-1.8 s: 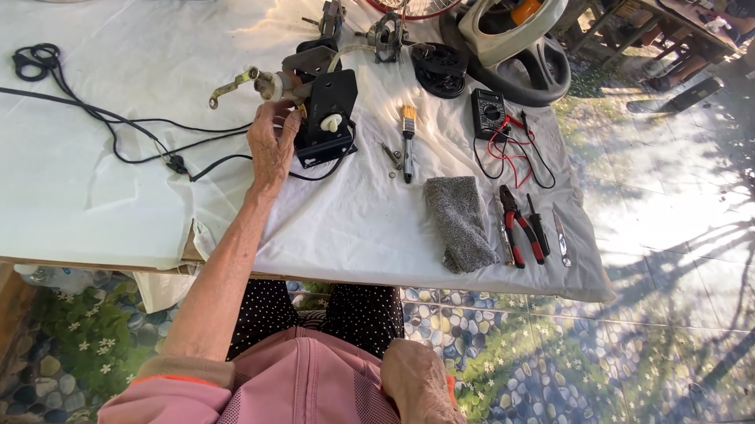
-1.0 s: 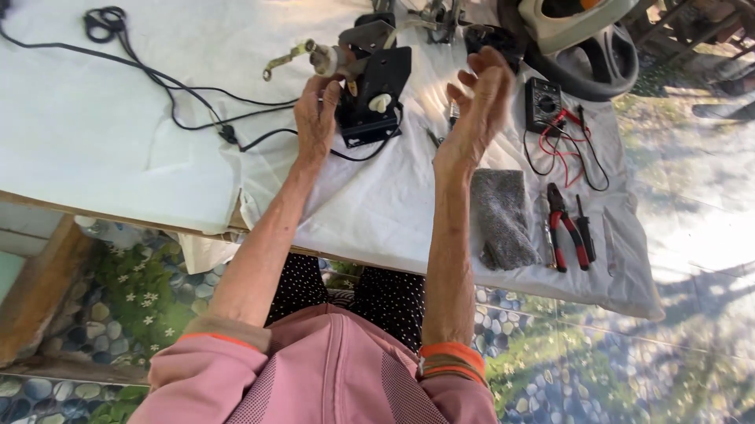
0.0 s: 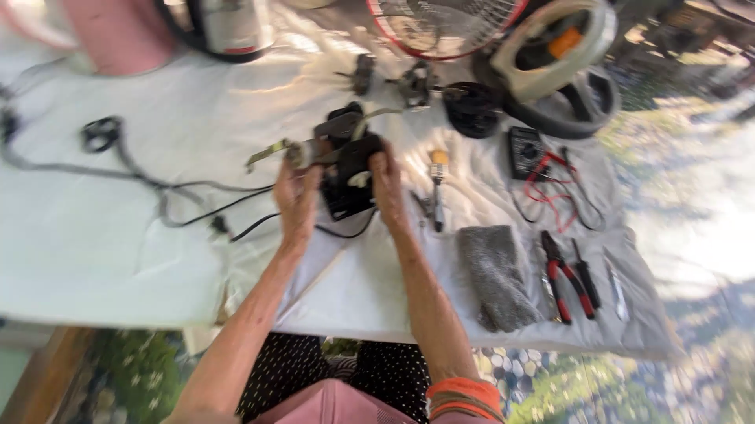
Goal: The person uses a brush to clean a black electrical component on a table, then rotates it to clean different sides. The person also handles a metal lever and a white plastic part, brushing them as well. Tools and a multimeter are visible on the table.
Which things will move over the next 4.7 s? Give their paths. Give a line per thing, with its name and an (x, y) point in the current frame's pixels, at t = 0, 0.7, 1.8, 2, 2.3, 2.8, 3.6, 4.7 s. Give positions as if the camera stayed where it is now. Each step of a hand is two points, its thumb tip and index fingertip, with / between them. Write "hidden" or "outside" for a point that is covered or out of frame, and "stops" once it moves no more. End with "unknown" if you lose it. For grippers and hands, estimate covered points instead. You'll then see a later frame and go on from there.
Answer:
black fan base assembly with metal lever and white plastic part: (347, 167) (347, 151) (343, 148) (341, 156) (344, 163) (346, 165) (340, 155) (335, 150)
left hand: (320, 167)/(309, 154) (321, 123)/(313, 123) (313, 130)/(310, 114) (309, 143)/(295, 117) (306, 162)/(282, 136) (312, 175)/(286, 153) (301, 144)/(309, 131) (297, 115)/(309, 112)
right hand: (372, 144)/(373, 130) (378, 142)/(371, 121) (370, 148)/(375, 124) (375, 159)/(375, 138) (387, 158)/(375, 142) (391, 156)/(372, 147) (390, 160)/(375, 150) (366, 165)/(363, 149)

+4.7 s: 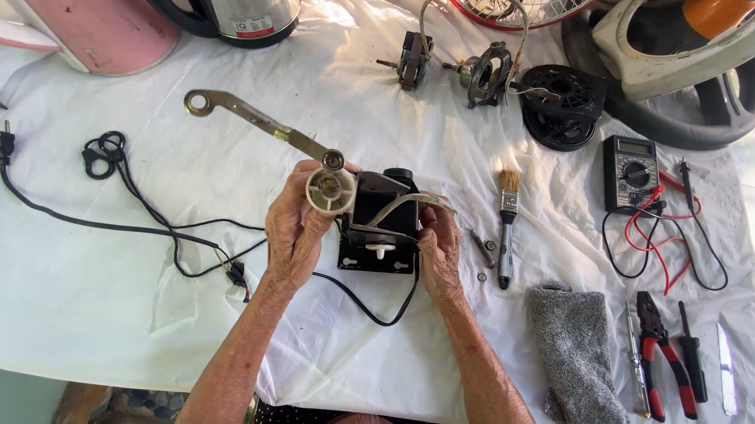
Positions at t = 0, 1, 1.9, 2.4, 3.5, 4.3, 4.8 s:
black fan base assembly with metal lever and white plastic part: (380, 219) (382, 237) (379, 237) (383, 240) (389, 246) (381, 245) (378, 242)
left hand: (329, 204)/(346, 185) (342, 222)/(361, 198) (346, 205)/(367, 180) (345, 203)/(355, 183) (340, 194)/(342, 176) (341, 205)/(353, 191) (343, 205)/(358, 193)
right hand: (419, 225)/(416, 192) (419, 236)/(412, 208) (423, 251)/(410, 203) (427, 227)/(405, 207) (418, 228)/(402, 212) (415, 220)/(400, 209) (415, 217)/(400, 206)

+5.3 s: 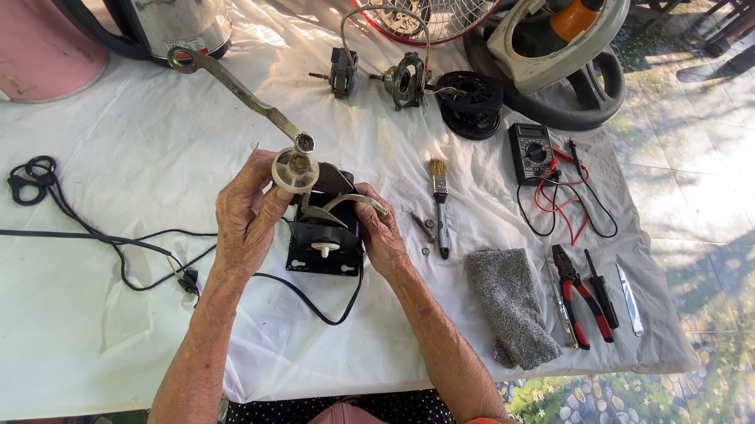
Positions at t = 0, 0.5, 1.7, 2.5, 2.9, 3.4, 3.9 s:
black fan base assembly with metal lever and white plastic part: (324, 221) (323, 222) (310, 233) (322, 223) (325, 223) stops
left hand: (288, 181)/(300, 171) (286, 179)/(298, 172) (284, 188)/(295, 168) (325, 241)/(321, 171) (334, 245)/(321, 170) (333, 231)/(322, 158) (302, 205)/(297, 142)
right hand: (360, 200)/(344, 192) (358, 201)/(343, 193) (335, 184)/(337, 171) (352, 182)/(361, 177) stops

